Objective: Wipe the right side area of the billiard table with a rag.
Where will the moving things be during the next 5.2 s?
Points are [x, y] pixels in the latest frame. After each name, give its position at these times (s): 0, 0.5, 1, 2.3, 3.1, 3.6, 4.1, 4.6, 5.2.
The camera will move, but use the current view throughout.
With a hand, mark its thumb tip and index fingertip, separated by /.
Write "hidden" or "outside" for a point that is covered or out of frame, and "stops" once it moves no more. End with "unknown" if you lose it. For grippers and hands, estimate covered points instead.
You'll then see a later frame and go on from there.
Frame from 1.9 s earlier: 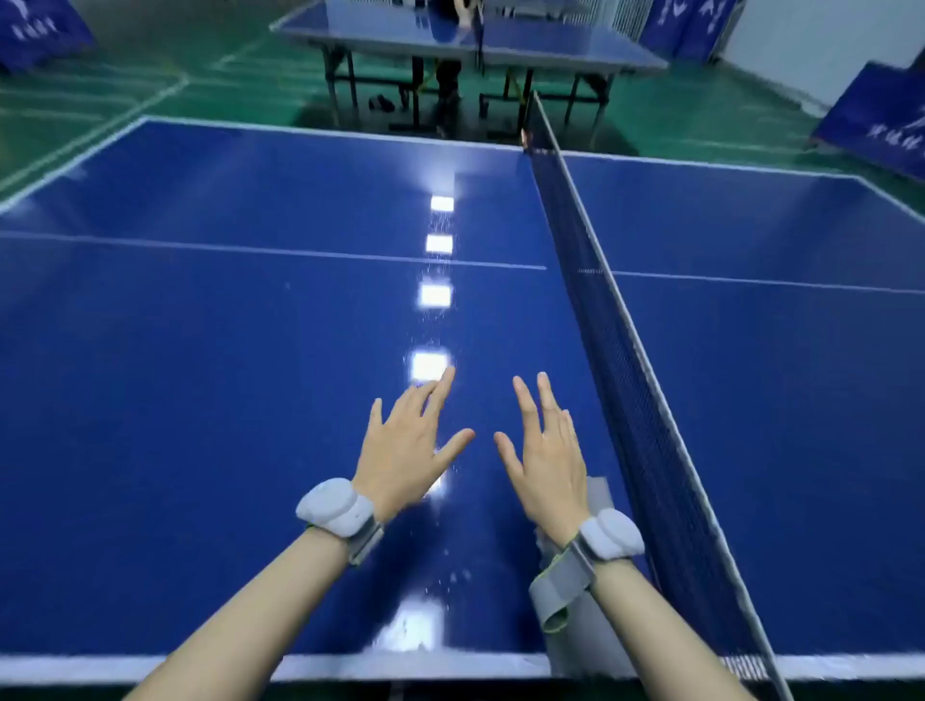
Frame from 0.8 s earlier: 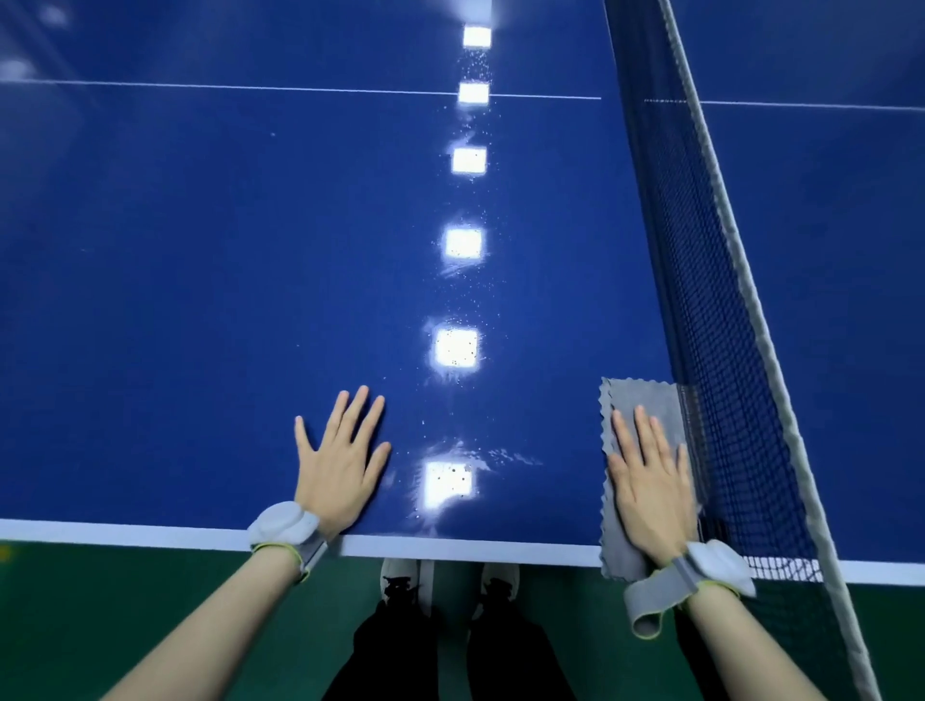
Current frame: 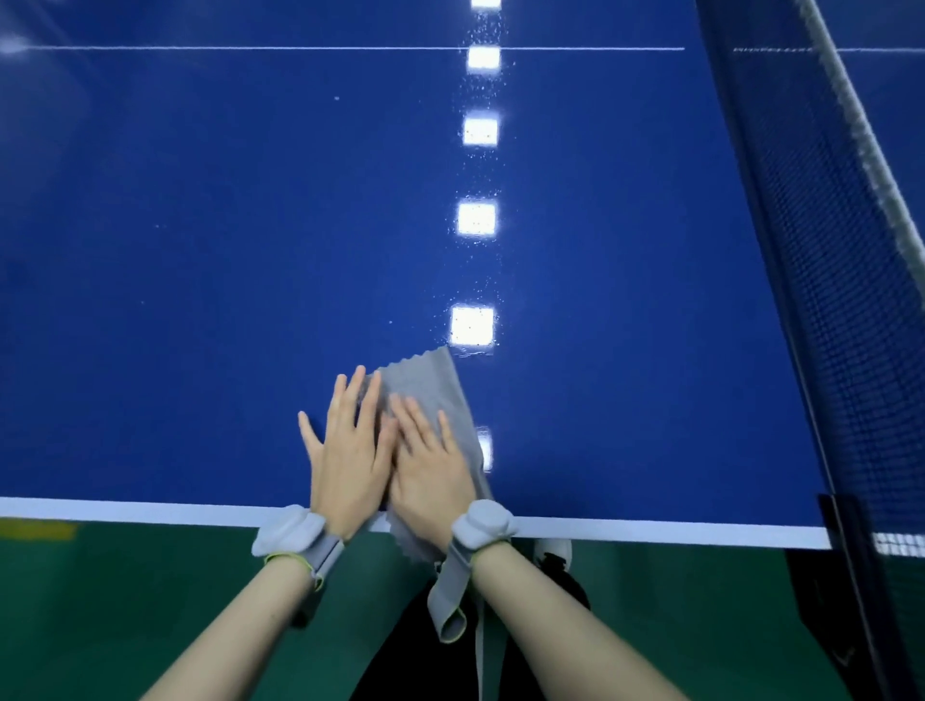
gray cleaning rag: [431, 448] [736, 446] [800, 418] [662, 287] [596, 220] [394, 220] [639, 178] [708, 169] [464, 136]
left hand: [388, 415]/[377, 373] [458, 429]/[440, 385] [492, 442]/[473, 393] [429, 280]/[420, 251] [450, 236]/[443, 207] [356, 193]/[343, 172] [438, 171]/[431, 145] [420, 134]/[409, 109] [416, 128]/[408, 107]
right hand: [393, 463]/[395, 417] [691, 422]/[689, 380] [757, 392]/[772, 361] [634, 281]/[640, 254] [566, 216]/[586, 196] [359, 243]/[350, 220] [610, 186]/[621, 167] [695, 155]/[727, 148] [434, 162]/[425, 151]

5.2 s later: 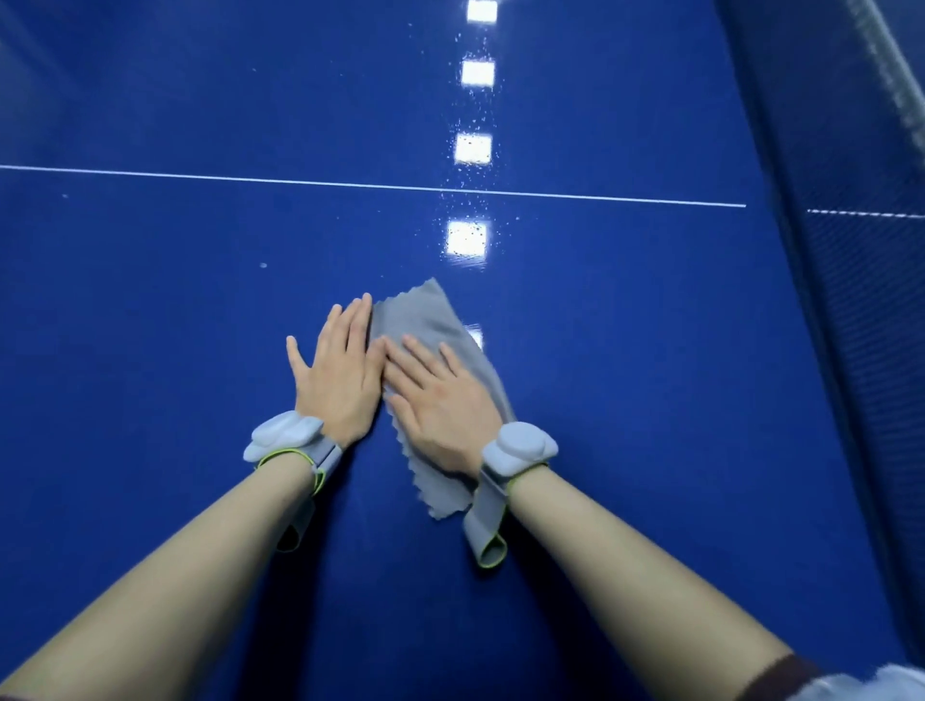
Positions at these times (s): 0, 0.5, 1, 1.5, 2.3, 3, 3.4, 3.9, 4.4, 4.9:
gray cleaning rag: [439, 395] [788, 368] [651, 308] [396, 277] [782, 274] [441, 264] [750, 278] [624, 280] [231, 252] [294, 239]
left hand: [372, 336]/[364, 296] [374, 340]/[372, 299] [371, 344]/[372, 302] [372, 341]/[365, 303] [372, 342]/[367, 302] [373, 341]/[367, 301] [371, 342]/[366, 303] [369, 343]/[367, 302] [127, 355]/[145, 326] [127, 356]/[136, 322]
right hand: [396, 391]/[387, 354] [750, 347]/[760, 311] [621, 280]/[642, 248] [360, 277]/[349, 244] [756, 250]/[778, 228] [407, 257]/[397, 227] [716, 259]/[721, 229] [593, 249]/[619, 224] [175, 240]/[192, 203] [251, 224]/[260, 195]

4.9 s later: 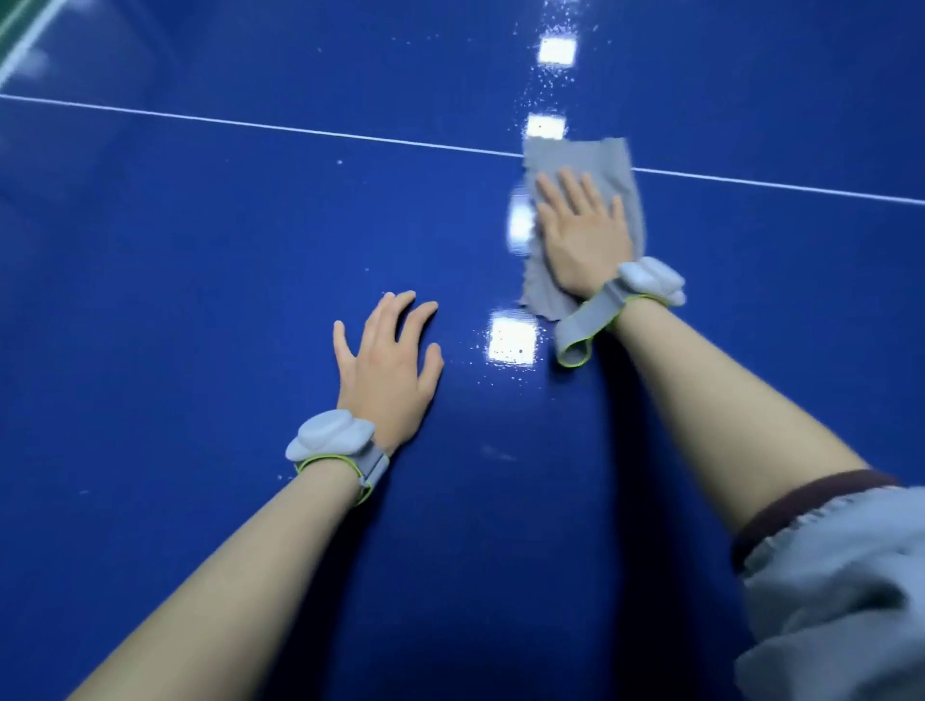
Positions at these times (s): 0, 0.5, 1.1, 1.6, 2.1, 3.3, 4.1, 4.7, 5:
gray cleaning rag: [581, 227] [873, 291] [483, 269] [889, 363] [789, 367] outside [453, 518] outside [748, 640]
left hand: [429, 344]/[429, 306] [431, 345]/[428, 307] [436, 343]/[430, 305] [434, 344]/[429, 304] [441, 338]/[429, 302] [439, 326]/[422, 279] [314, 454]/[309, 405] outside/[352, 612] outside/[357, 614]
right hand: [544, 207]/[545, 175] [846, 259]/[875, 237] [445, 264]/[437, 225] [859, 331]/[864, 291] [754, 329]/[775, 291] outside [411, 521]/[414, 450] outside [716, 596]/[763, 549]

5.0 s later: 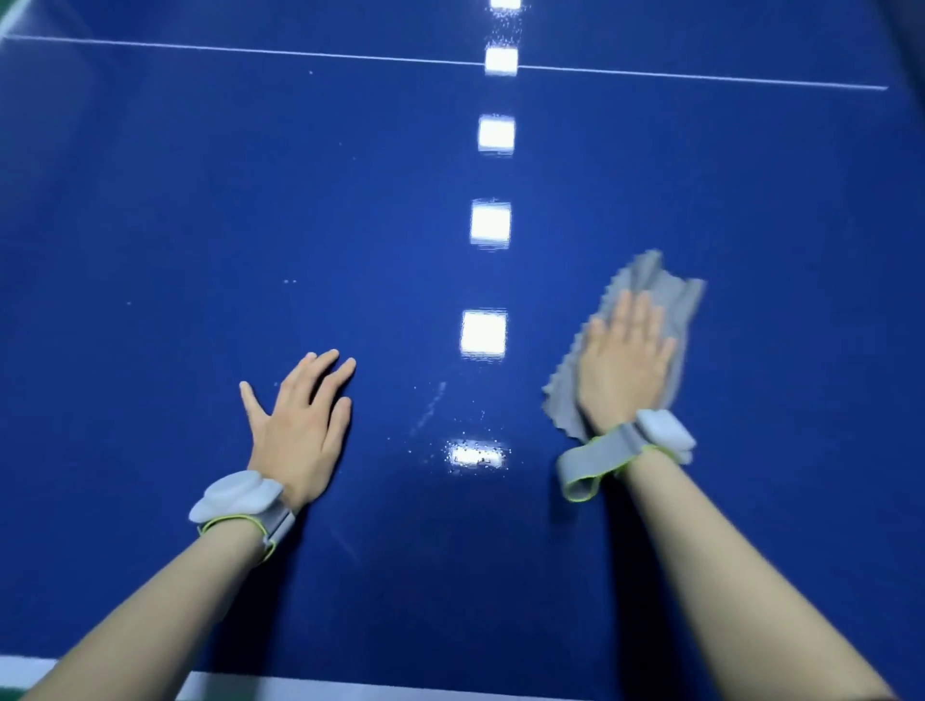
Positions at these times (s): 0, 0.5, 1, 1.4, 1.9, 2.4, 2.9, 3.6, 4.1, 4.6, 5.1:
gray cleaning rag: [629, 351] [432, 439] [807, 492] [786, 557] [284, 540] [442, 604] [828, 606] [398, 619] outside [116, 597] [491, 602]
left hand: [342, 396]/[350, 362] [311, 387]/[314, 348] [319, 391]/[306, 352] [285, 465]/[283, 422] [145, 543]/[146, 490] [202, 579]/[209, 522] [322, 656]/[325, 575] [136, 569]/[143, 509] outside outside [17, 491]/[41, 433]
right hand: [603, 321]/[633, 289] [397, 441]/[379, 394] [785, 468]/[792, 422] [772, 524]/[813, 495] [232, 527]/[259, 466] [404, 606]/[407, 524] [809, 585]/[825, 534] [353, 596]/[401, 528] outside [50, 607]/[112, 520] [454, 573]/[500, 518]

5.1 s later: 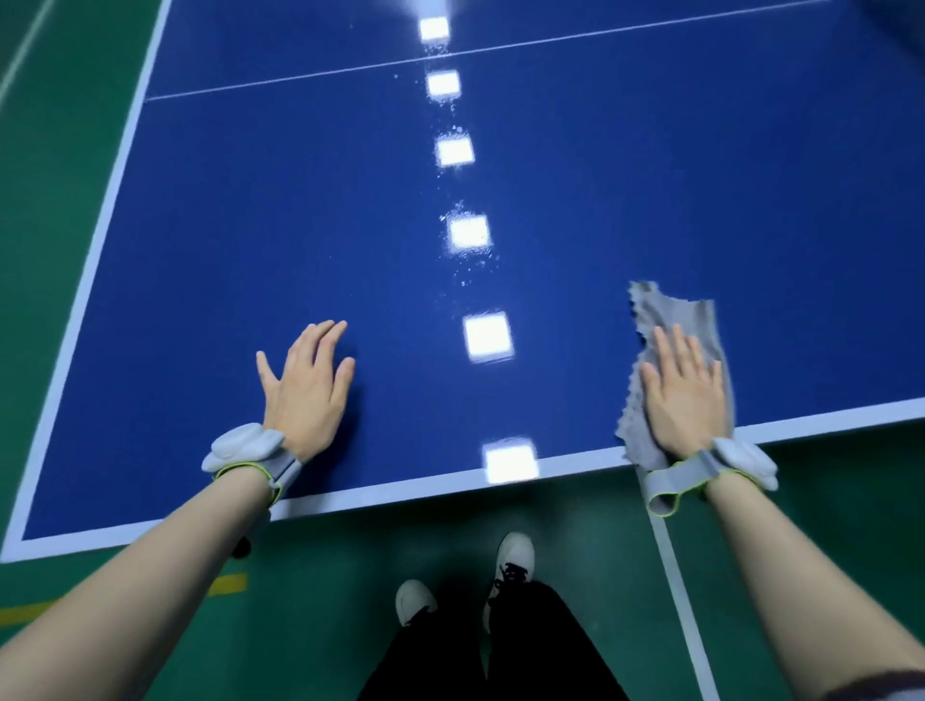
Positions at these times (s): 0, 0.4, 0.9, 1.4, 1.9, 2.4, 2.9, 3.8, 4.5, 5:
gray cleaning rag: [676, 379] [692, 318] [396, 309] [285, 349] [534, 254] [622, 240] [399, 216] [465, 183] [484, 140] [283, 200]
left hand: [343, 357]/[339, 324] [333, 349]/[327, 318] [245, 315]/[243, 289] [177, 310]/[174, 289] [251, 298]/[248, 275] [307, 272]/[302, 252] [230, 250]/[228, 229] [252, 206]/[251, 187] [244, 149]/[242, 130] [192, 162]/[182, 147]
right hand: [647, 362]/[661, 328] [668, 301]/[690, 275] [364, 299]/[378, 264] [259, 350]/[254, 316] [512, 244]/[525, 217] [601, 227]/[627, 208] [373, 202]/[391, 175] [441, 175]/[449, 151] [463, 125]/[484, 107] [255, 202]/[249, 178]

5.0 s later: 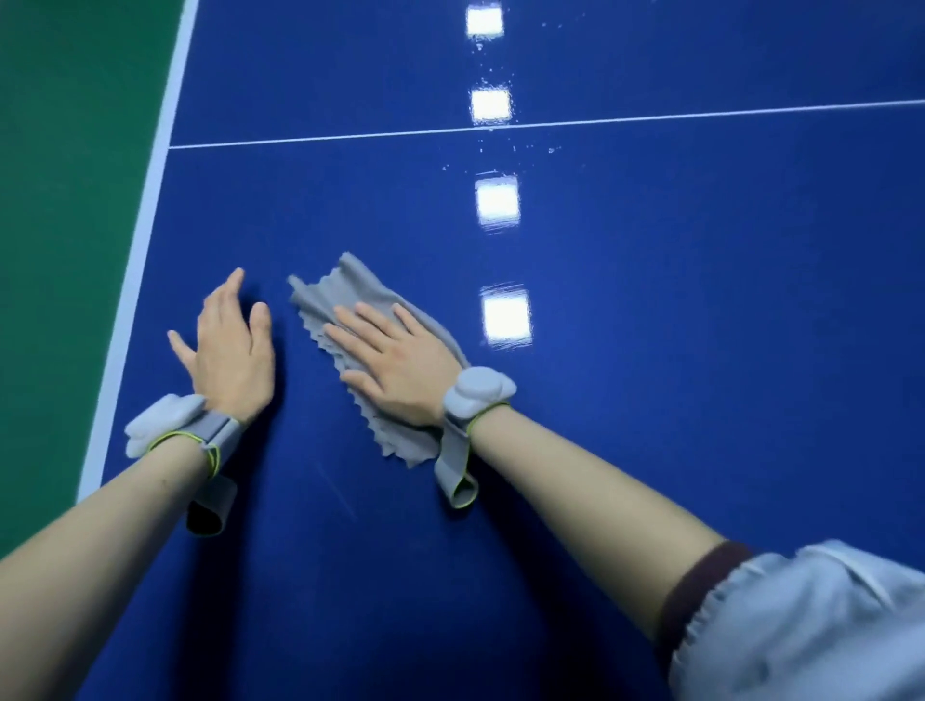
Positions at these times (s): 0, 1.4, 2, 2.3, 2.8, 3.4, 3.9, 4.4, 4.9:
gray cleaning rag: [383, 358] [398, 206] [652, 169] [681, 173] [395, 189] [284, 220] [580, 304] [226, 334] [471, 348]
left hand: [251, 306]/[235, 271] [355, 298]/[337, 248] [351, 295]/[341, 252] [361, 299]/[344, 254] [282, 294]/[261, 235] [156, 325]/[153, 277] [160, 324]/[162, 276] [131, 314]/[134, 268] [157, 313]/[142, 272]
right hand: [346, 370]/[333, 321] [364, 198]/[366, 159] [628, 154]/[639, 123] [666, 155]/[695, 132] [368, 167]/[393, 134] [247, 212]/[248, 175] [556, 283]/[595, 258] [178, 327]/[201, 284] [441, 333]/[455, 291]

